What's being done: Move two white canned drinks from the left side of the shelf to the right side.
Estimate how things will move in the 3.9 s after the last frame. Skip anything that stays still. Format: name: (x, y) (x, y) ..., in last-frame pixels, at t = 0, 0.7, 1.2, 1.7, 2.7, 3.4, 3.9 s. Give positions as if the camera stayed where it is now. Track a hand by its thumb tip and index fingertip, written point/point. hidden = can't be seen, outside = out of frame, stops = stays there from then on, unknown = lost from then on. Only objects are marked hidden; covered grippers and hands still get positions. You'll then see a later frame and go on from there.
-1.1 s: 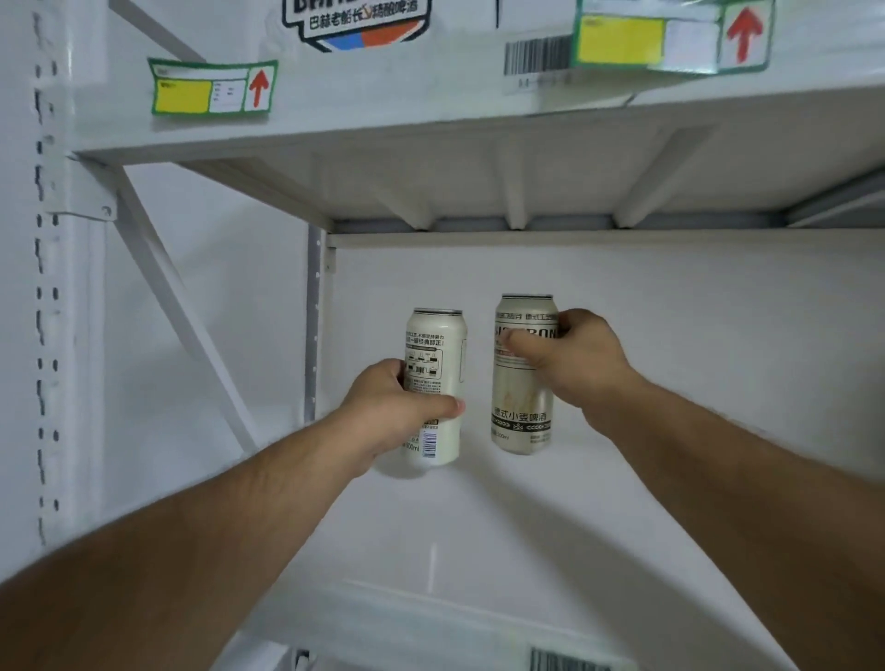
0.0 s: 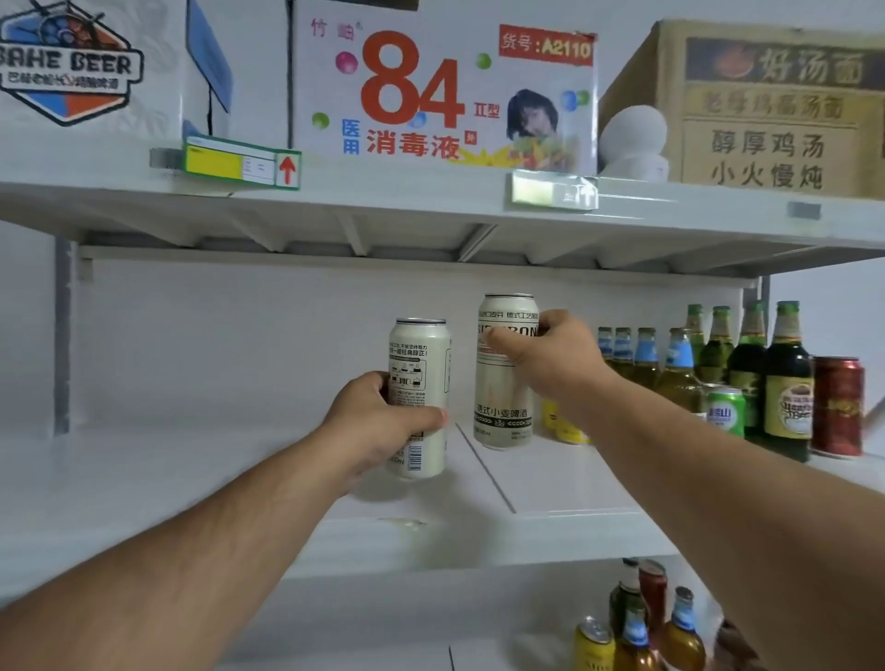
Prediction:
white beer can: (419, 397) (490, 381) (480, 375) (466, 389) (515, 392) stops
white beer can: (506, 369) (541, 374) (514, 383) (504, 390) hidden hidden hidden
left hand: (443, 421)/(421, 394) (514, 398)/(491, 379) (500, 388)/(482, 373) (491, 401)/(470, 388) (539, 408)/(517, 390) (540, 411)/(520, 398) (530, 400)/(505, 388)
right hand: (485, 329)/(504, 333) (526, 343)/(543, 341) (500, 360)/(517, 357) (495, 369)/(506, 368) (550, 434)/(572, 431) (551, 436)/(574, 433) (548, 432)/(550, 426)

